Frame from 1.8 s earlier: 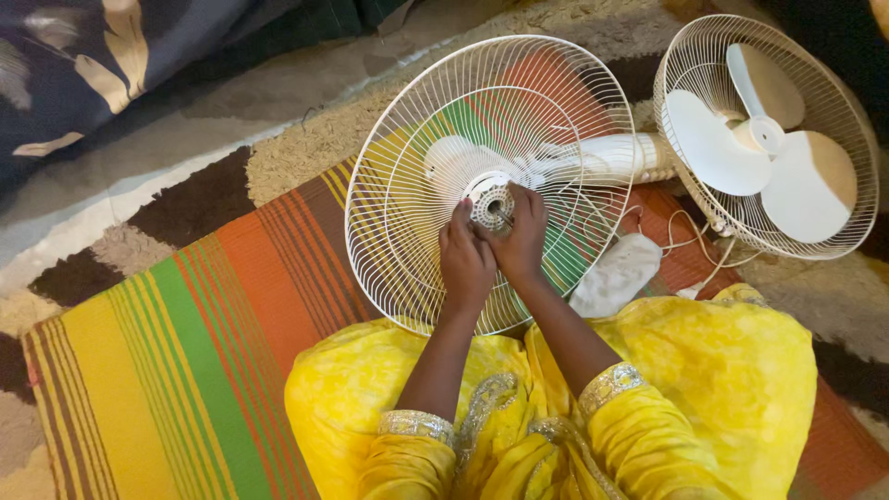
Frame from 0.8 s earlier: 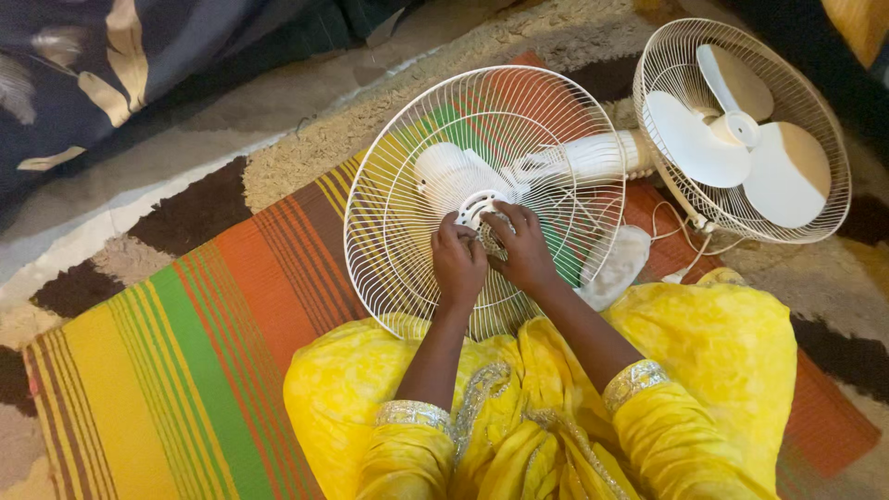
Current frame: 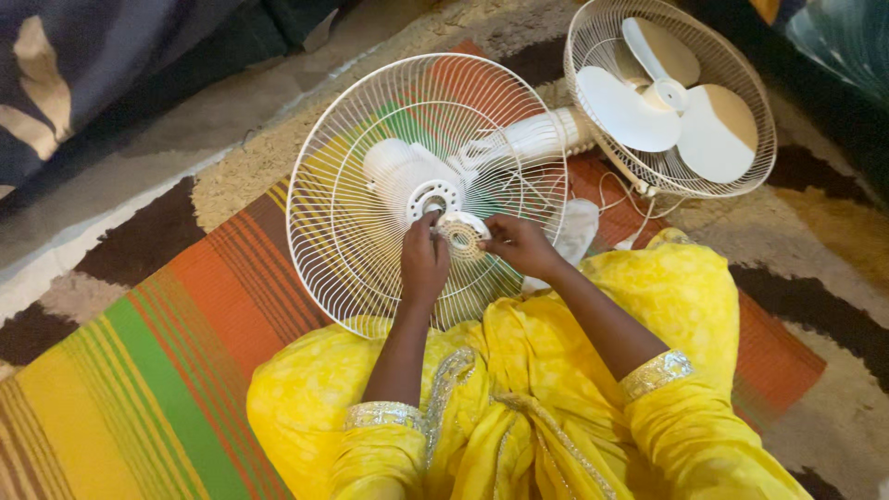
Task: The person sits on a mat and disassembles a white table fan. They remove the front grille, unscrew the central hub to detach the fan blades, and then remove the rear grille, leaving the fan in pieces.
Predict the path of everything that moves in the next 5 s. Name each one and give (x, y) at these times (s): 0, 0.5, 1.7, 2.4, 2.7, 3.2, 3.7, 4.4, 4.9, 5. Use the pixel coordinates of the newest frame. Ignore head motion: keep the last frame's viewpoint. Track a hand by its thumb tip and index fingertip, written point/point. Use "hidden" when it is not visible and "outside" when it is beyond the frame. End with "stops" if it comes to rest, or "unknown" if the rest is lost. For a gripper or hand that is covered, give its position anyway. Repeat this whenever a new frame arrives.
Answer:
white plastic locking nut: (461, 233) (582, 166) (667, 141) stops
white wire rear fan grille: (431, 199) (431, 199) (430, 195) (429, 195) (430, 197) (420, 192) (391, 171) (389, 166) (402, 162) (405, 162)
left hand: (441, 237)/(434, 212) (460, 247)/(460, 220) (462, 240)/(454, 223) (461, 236)/(454, 226) (454, 225)/(448, 216) (443, 208)/(441, 197) (401, 155)/(395, 152) (307, 259)/(297, 257) (401, 246)/(383, 227) (407, 246)/(390, 225)
right hand: (480, 247)/(479, 233) (593, 193)/(601, 182) (543, 199)/(557, 188) (544, 194)/(551, 182) (543, 203)/(543, 197) (572, 194)/(547, 194) (512, 234)/(505, 219) (511, 239)/(504, 233) (520, 241)/(505, 229) (523, 243)/(507, 225)

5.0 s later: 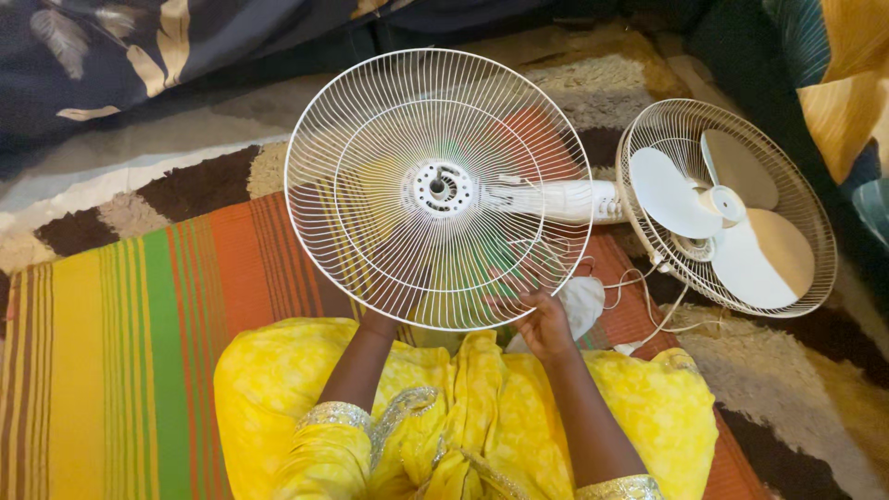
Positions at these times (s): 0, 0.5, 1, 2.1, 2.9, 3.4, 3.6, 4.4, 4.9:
white wire rear fan grille: (440, 187) (453, 164) (655, 161) (724, 209) stops
white fan motor body and stand: (511, 197) (528, 198) (515, 196) (505, 192) (500, 199) (500, 203) (505, 208) stops
off-white cleaning cloth: (578, 306) (578, 306) (578, 306) (578, 306) (578, 306) (578, 306) (578, 306) (578, 306) (541, 293)
left hand: (416, 265)/(408, 240) (430, 274)/(431, 240) (432, 267)/(431, 225) (437, 263)/(431, 224) (436, 248)/(387, 206) (444, 257)/(400, 212) (445, 258)/(402, 219) (461, 288)/(416, 223) (452, 268)/(403, 210)
right hand: (526, 298)/(517, 277) (562, 296)/(555, 279) (676, 281)/(668, 273) (633, 256)/(628, 250) (433, 245)/(466, 185) (442, 251)/(462, 181) (442, 256)/(467, 187) (453, 284)/(457, 209) (550, 300)/(586, 265)

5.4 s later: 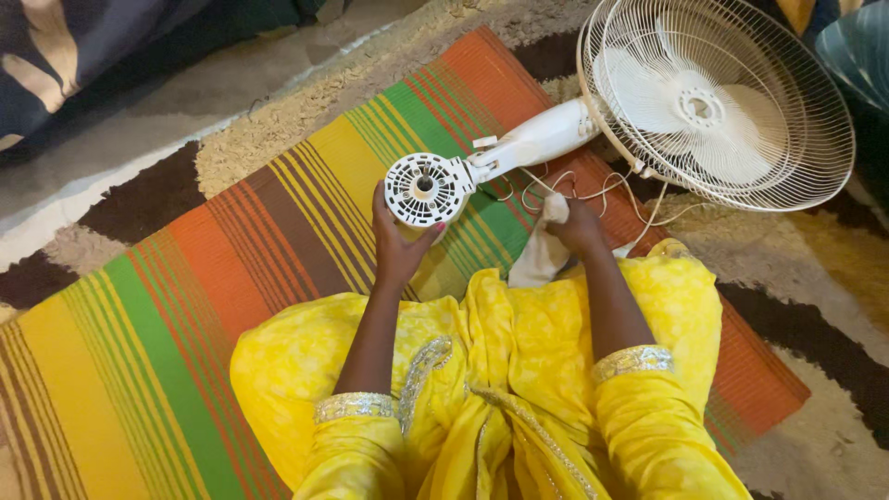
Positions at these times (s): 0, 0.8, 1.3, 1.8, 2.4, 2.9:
white fan motor body and stand: (489, 162) (501, 171) (503, 177) (482, 183) (493, 159) (485, 158)
off-white cleaning cloth: (543, 244) (465, 246) (531, 107) (522, 142) (458, 205) (449, 202)
left hand: (442, 227)/(377, 183) (427, 221)/(432, 203) (416, 214)/(438, 196) (427, 195)/(439, 204) (459, 202)/(436, 200) (440, 209)/(423, 205)
right hand: (544, 229)/(559, 206) (490, 210)/(475, 197) (606, 71)/(601, 41) (576, 130)/(570, 106) (484, 197)/(465, 188) (458, 214)/(486, 185)

